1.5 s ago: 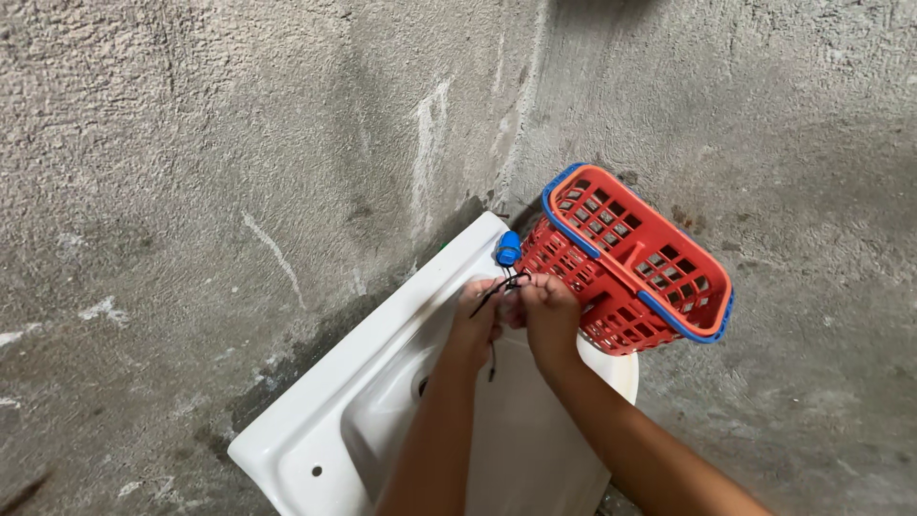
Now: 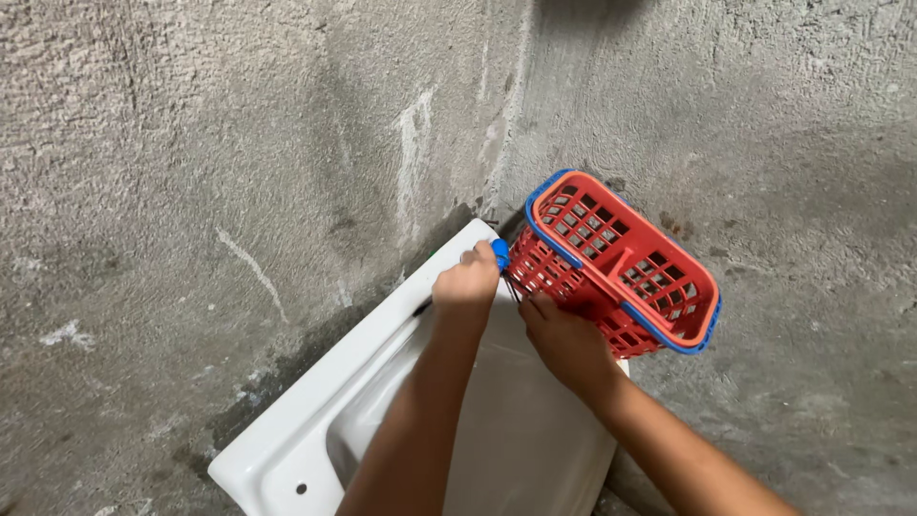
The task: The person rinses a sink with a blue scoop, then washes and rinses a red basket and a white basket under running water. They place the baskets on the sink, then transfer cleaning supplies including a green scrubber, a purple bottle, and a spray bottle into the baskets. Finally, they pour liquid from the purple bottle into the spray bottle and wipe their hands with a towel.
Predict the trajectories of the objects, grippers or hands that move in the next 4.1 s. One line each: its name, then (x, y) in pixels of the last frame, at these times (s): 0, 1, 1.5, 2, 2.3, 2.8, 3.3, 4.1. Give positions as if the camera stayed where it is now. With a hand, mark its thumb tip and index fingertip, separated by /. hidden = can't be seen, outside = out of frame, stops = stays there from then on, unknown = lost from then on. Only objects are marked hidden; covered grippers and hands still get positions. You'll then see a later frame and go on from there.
black cord: (512, 290) (519, 296) (507, 312) (473, 284) (471, 285) (478, 273) (485, 273) (492, 284)
left hand: (478, 256)/(477, 260) (466, 267)/(468, 272) (500, 288)/(503, 279) (491, 283)/(489, 283) (492, 285)/(489, 283) (493, 286)/(493, 283) (494, 286)/(502, 287) (482, 297)/(475, 304)
right hand: (530, 327)/(531, 314) (554, 339)/(541, 325) (525, 323)/(520, 322) (515, 282)/(509, 277) (509, 284)/(503, 277) (506, 288)/(500, 275) (502, 283)/(501, 278) (522, 275)/(523, 277)

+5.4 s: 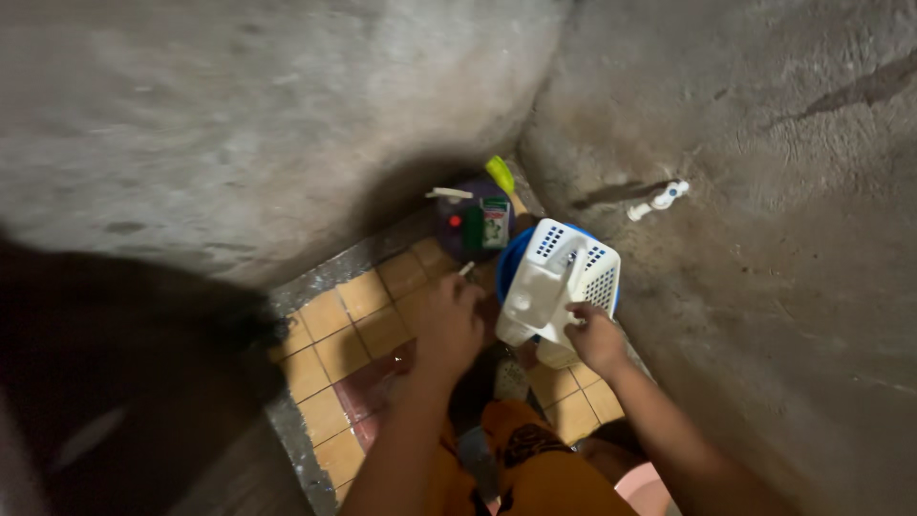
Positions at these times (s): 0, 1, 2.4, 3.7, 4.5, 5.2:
white divided plastic basket: (560, 291) (510, 297) outside outside stops
left hand: (476, 318)/(478, 295) (451, 293)/(426, 287) unknown
right hand: (569, 328)/(571, 308) (565, 307)/(567, 310) unknown

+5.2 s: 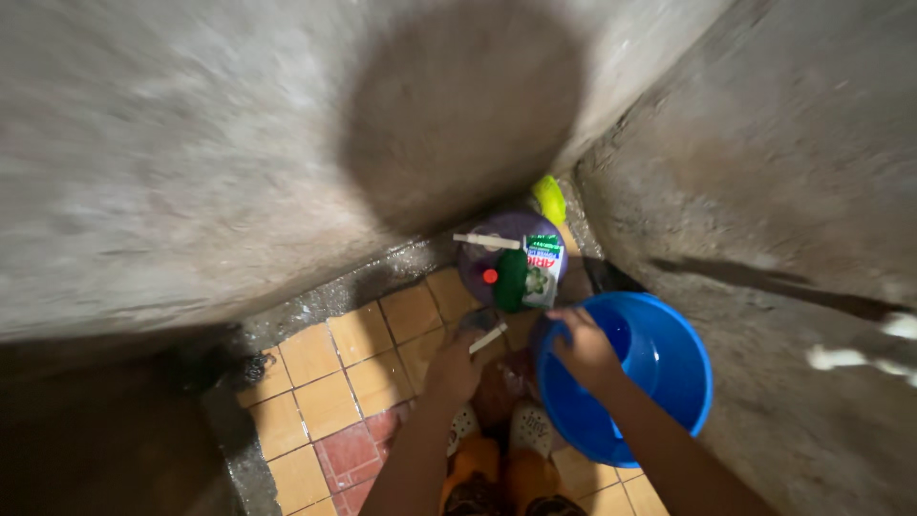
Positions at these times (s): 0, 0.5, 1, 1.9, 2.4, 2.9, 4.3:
green scrubber pad: (510, 281) (510, 281) (520, 266) (539, 252) (598, 264) hidden hidden
Ariel detergent sachet: (542, 271) (542, 271) (551, 257) (573, 263) (642, 268) outside hidden
purple bottle with red cap: (489, 280) (489, 280) (492, 282) (492, 293) (476, 357) hidden hidden
left hand: (484, 354)/(481, 333) (487, 311)/(475, 288) (498, 285)/(494, 268) (498, 296)/(494, 278) (482, 353)/(468, 329) unknown
right hand: (560, 339)/(551, 314) (517, 292)/(524, 271) (513, 279)/(536, 274) (527, 271)/(558, 261) (562, 291)/(607, 265) unknown

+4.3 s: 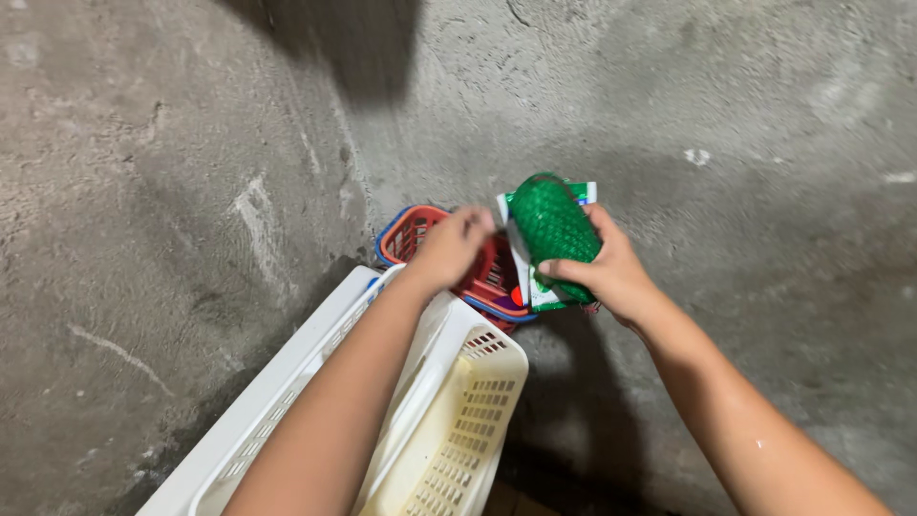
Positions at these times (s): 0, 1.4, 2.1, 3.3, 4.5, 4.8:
green scrubber pad: (555, 234) (459, 247) (470, 268) (470, 268) (470, 268) hidden
Ariel detergent sachet: (533, 251) (405, 186) (520, 238) (523, 278) (534, 278) hidden
left hand: (497, 224)/(490, 230) (373, 163)/(368, 149) (507, 214)/(512, 204) (508, 259)/(523, 244) (707, 418)/(743, 402) outside
right hand: (545, 268)/(558, 217) (474, 258)/(464, 225) (535, 246)/(537, 225) (540, 284)/(550, 277) outside/(736, 481) outside

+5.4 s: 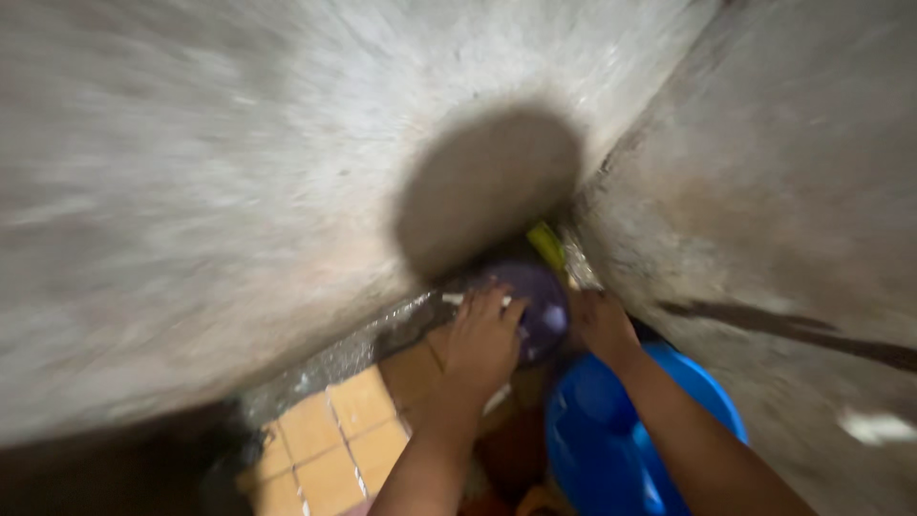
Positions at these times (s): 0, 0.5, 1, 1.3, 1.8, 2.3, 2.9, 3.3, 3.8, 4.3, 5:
yellow-green scrub brush: (546, 245) (546, 245) (555, 216) (570, 271) (526, 387) (503, 414) (510, 421) (509, 404) (493, 376) (498, 370) (488, 373)
blue water scoop: (602, 396) (602, 396) (602, 396) (602, 396) (602, 396) (604, 328) (624, 352) (541, 292) (493, 272) (504, 261) (498, 261)
left hand: (517, 333)/(525, 298) (535, 290)/(521, 283) (536, 286)/(529, 275) (567, 311)/(540, 262) (540, 387)/(523, 365) (507, 400)/(496, 394) (521, 408)/(503, 395) (522, 390)/(495, 372) (507, 370)/(482, 361) (508, 364)/(484, 364) (498, 365)/(473, 360)
right hand: (580, 317)/(580, 304) (565, 240)/(565, 226) (566, 220)/(560, 210) (593, 277)/(597, 266) (622, 373)/(636, 361) (617, 359)/(613, 371) (616, 401)/(612, 409) (540, 360)/(541, 369) (512, 340)/(511, 347) (517, 337)/(517, 351) (520, 352)/(535, 346)

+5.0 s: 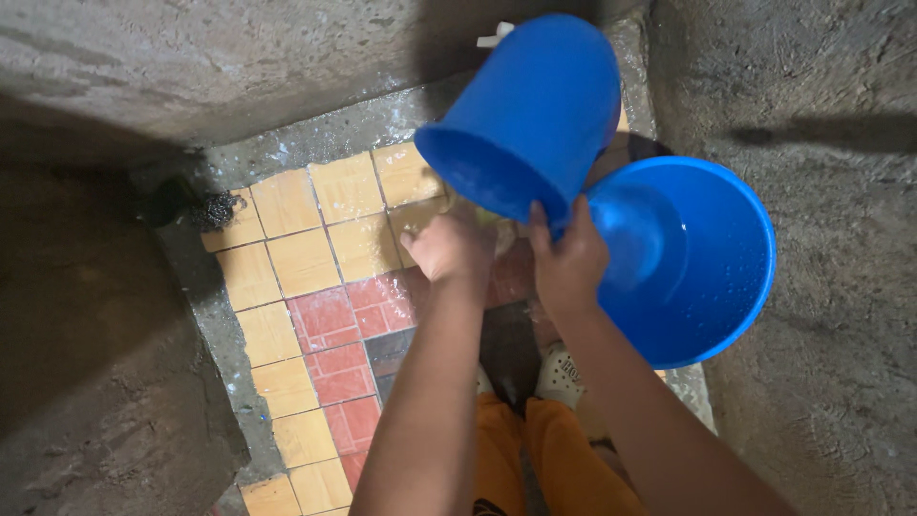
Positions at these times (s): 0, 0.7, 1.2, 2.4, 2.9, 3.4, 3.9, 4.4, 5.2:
yellow-green scrub brush: (480, 218) (466, 231) (436, 291) hidden hidden hidden hidden hidden hidden
blue water scoop: (527, 122) (659, 177) (611, 251) (611, 251) (611, 251) hidden hidden hidden hidden
left hand: (496, 224)/(464, 214) (484, 237)/(451, 234) (445, 295)/(398, 277) unknown
right hand: (533, 207)/(557, 204) (614, 261)/(649, 266) (537, 302)/(558, 250) unknown

